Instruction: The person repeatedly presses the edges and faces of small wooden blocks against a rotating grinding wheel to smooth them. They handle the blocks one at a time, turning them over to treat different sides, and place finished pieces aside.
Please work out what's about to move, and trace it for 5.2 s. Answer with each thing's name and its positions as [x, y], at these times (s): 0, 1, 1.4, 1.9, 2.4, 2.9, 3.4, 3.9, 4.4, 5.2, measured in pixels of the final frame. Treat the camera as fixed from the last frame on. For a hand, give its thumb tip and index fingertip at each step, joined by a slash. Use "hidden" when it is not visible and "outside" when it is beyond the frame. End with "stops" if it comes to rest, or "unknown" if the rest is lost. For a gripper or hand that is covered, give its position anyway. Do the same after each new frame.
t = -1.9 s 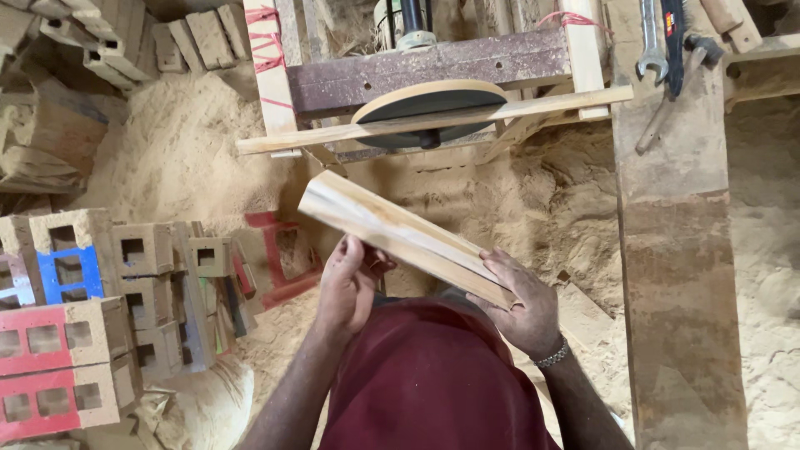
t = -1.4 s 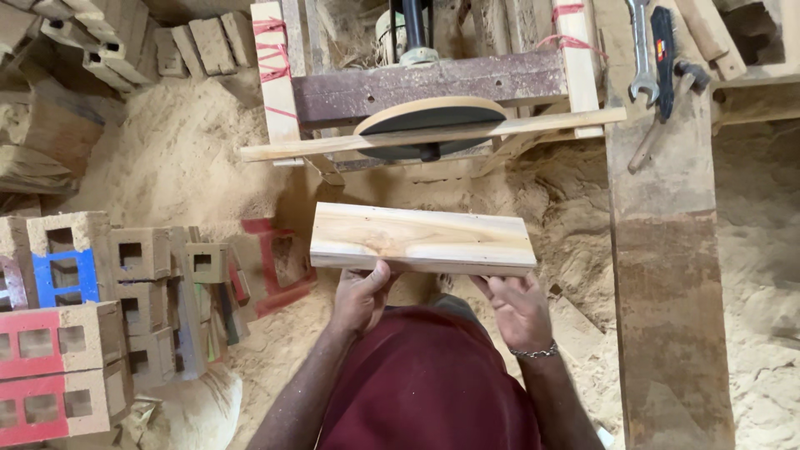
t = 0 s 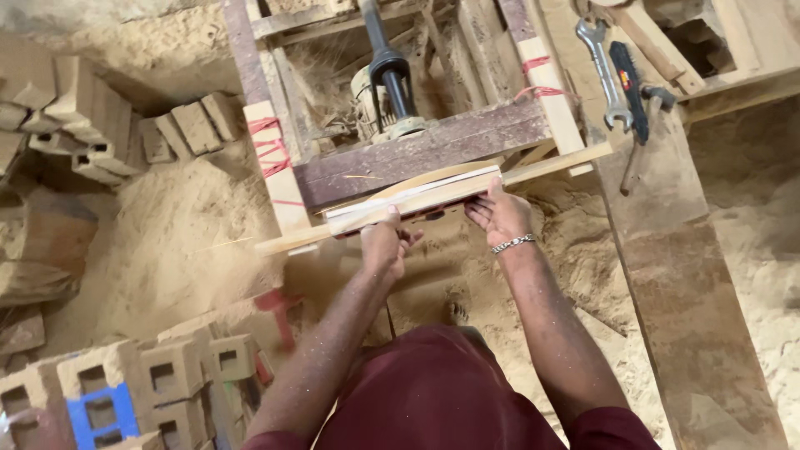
red-faced wooden block with square holes: [412, 200] [553, 191] [700, 300] [686, 340] hidden hidden hidden hidden hidden [722, 351]
red-faced wooden block with square holes: outside outside outside outside outside outside outside [311, 440] [405, 321] [423, 277]
left hand: [391, 210]/[401, 219] [525, 204]/[532, 210] [569, 312]/[569, 299] [399, 324]/[393, 322] [371, 332]/[367, 335] [188, 442]/outside outside outside [440, 409]/[395, 365] [397, 257]/[413, 258]
right hand: [494, 179]/[480, 189] [669, 202]/[617, 191] [729, 350]/[703, 320] [615, 365]/[637, 359] [558, 308]/[590, 293] [451, 297]/[452, 271] [477, 303]/[476, 286] [454, 328]/[442, 310] [425, 367]/[410, 323] [440, 265]/[425, 271]

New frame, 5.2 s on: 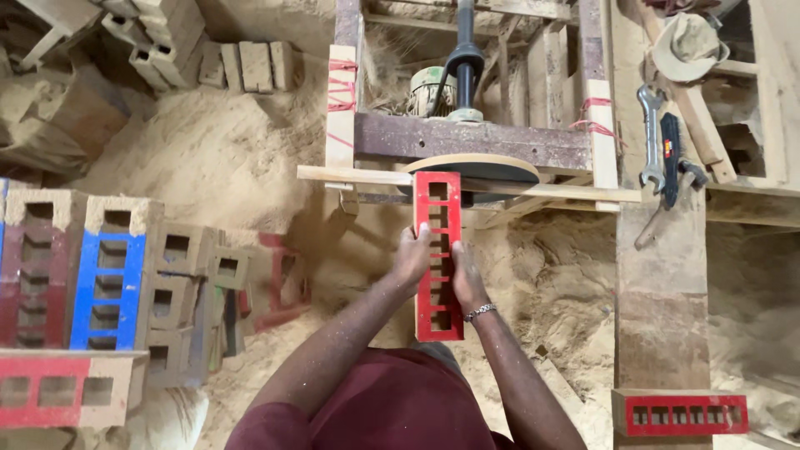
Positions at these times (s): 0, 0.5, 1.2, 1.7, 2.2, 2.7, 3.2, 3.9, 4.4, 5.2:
red-faced wooden block with square holes: [438, 256] [452, 253] [525, 255] [562, 281] [469, 272] [461, 253] [501, 246] [541, 249] [570, 316] [453, 291]
left hand: [425, 224]/[438, 233] [440, 221]/[449, 227] [508, 229]/[507, 235] [539, 286]/[540, 258] [456, 242]/[463, 244] [448, 226]/[453, 234] [485, 226]/[483, 231] [527, 218]/[521, 227] [538, 341]/[532, 296] [421, 282]/[413, 269]
right hand: [461, 246]/[443, 249] [470, 243]/[451, 245] [539, 248]/[515, 252] [561, 293]/[552, 272] [487, 261]/[477, 252] [477, 244]/[468, 236] [515, 242]/[506, 234] [554, 237]/[535, 245] [559, 341]/[548, 310] [486, 295]/[500, 268]

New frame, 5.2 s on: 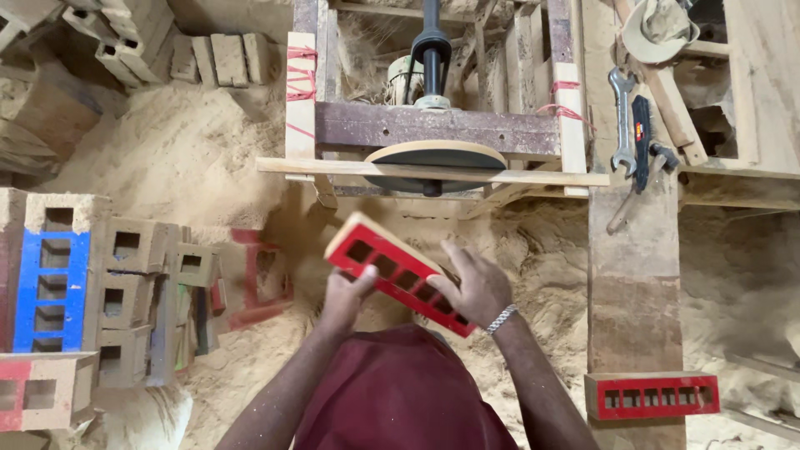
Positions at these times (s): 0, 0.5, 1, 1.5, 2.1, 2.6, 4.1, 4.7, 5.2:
red-faced wooden block with square holes: [400, 275] [364, 200] [334, 176] [361, 183] [447, 184] [505, 182] [430, 265] [436, 258] [489, 273]
left hand: [374, 267]/[368, 255] [322, 205]/[318, 195] [298, 181]/[302, 177] [330, 191]/[325, 186] [418, 188]/[409, 187] [478, 187]/[458, 200] [361, 257]/[366, 228] [392, 256]/[392, 228] [476, 287]/[483, 241]
right hand: [440, 279]/[455, 251] [452, 201]/[430, 218] [418, 176]/[401, 194] [451, 179]/[435, 199] [531, 179]/[512, 194] [590, 178]/[569, 195] [525, 306]/[537, 249] [512, 297]/[539, 259] [498, 291]/[511, 255]

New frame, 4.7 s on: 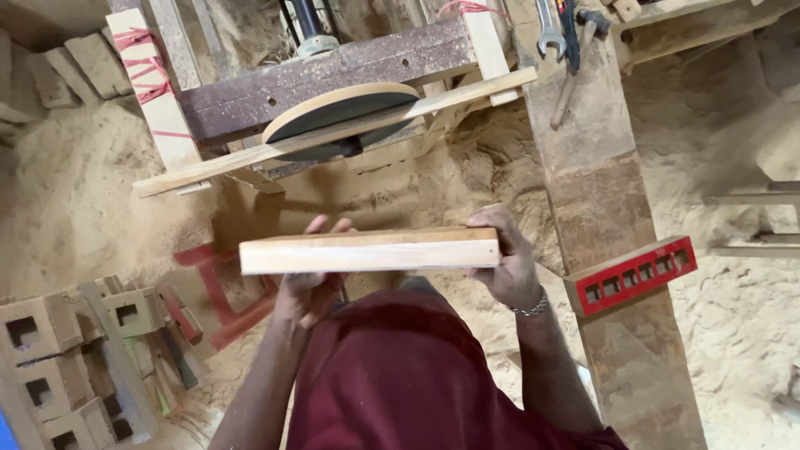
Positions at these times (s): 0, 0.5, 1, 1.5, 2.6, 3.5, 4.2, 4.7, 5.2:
red-faced wooden block with square holes: [370, 251] [431, 248] [404, 295] [403, 302] [388, 273] [288, 173] [299, 173] [322, 170] [338, 164]
left hand: [328, 261]/[324, 229] [426, 264]/[413, 219] [431, 311]/[438, 296] [405, 319]/[418, 304] [311, 325]/[309, 270] [236, 192]/[247, 197] [248, 193]/[261, 191] [273, 193]/[285, 193] [285, 186]/[299, 191]
right hand: [455, 270]/[472, 221] [445, 264]/[447, 223] [495, 326]/[500, 266] [490, 320]/[504, 273] [499, 270]/[470, 242] [372, 146]/[363, 169] [392, 142]/[387, 146] [412, 137]/[396, 148] [425, 134]/[410, 147]

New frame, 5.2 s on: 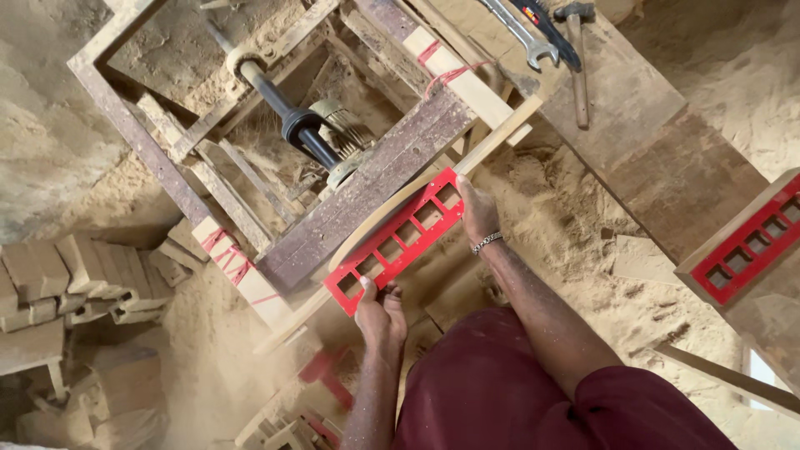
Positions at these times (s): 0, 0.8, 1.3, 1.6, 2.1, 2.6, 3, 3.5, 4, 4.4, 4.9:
red-faced wooden block with square holes: [398, 240] [429, 202] [460, 170] [498, 226] [478, 308] [434, 300] [456, 277] [508, 223] [464, 298] [445, 289] [491, 253]
left hand: [362, 279]/[374, 277] [396, 240]/[406, 243] [425, 209]/[437, 213] [456, 278]/[452, 266] [463, 309]/[450, 281] [391, 272]/[410, 270] [412, 252]/[426, 252] [470, 194]/[479, 198] [424, 279]/[432, 271] [401, 262]/[415, 261] [451, 227]/[459, 228]
right hand: [463, 178]/[454, 193] [500, 137]/[494, 169] [533, 105]/[523, 129] [566, 204]/[567, 190] [491, 296]/[484, 262] [421, 255]/[416, 265] [435, 229]/[439, 238] [493, 172]/[491, 196] [450, 255]/[447, 256] [424, 240]/[429, 251] [471, 202]/[469, 221]

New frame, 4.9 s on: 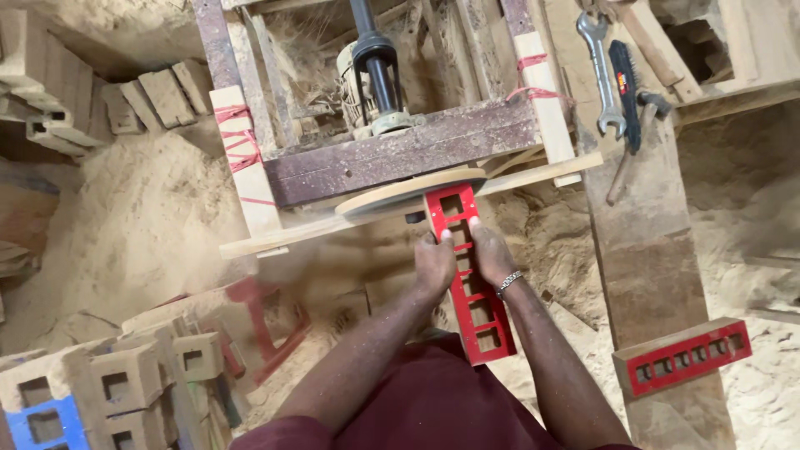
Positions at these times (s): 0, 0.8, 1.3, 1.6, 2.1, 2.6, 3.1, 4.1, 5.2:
red-faced wooden block with square holes: [470, 274] [443, 306] [424, 285] [465, 278] [510, 289] [403, 317] [337, 244] [443, 215] [439, 255]
left hand: [446, 234]/[450, 238] [419, 270]/[425, 271] [399, 246]/[406, 253] [445, 237]/[450, 245] [502, 287]/[485, 254] [371, 313]/[365, 294] [304, 259]/[302, 250] [415, 234]/[414, 231] [388, 272]/[395, 265]
right hand: [476, 220]/[462, 237] [451, 259]/[435, 262] [429, 235]/[423, 253] [475, 226]/[463, 238] [529, 276]/[514, 254] [456, 319]/[475, 281] [423, 226]/[411, 245] [534, 192]/[515, 213] [539, 263]/[505, 252]

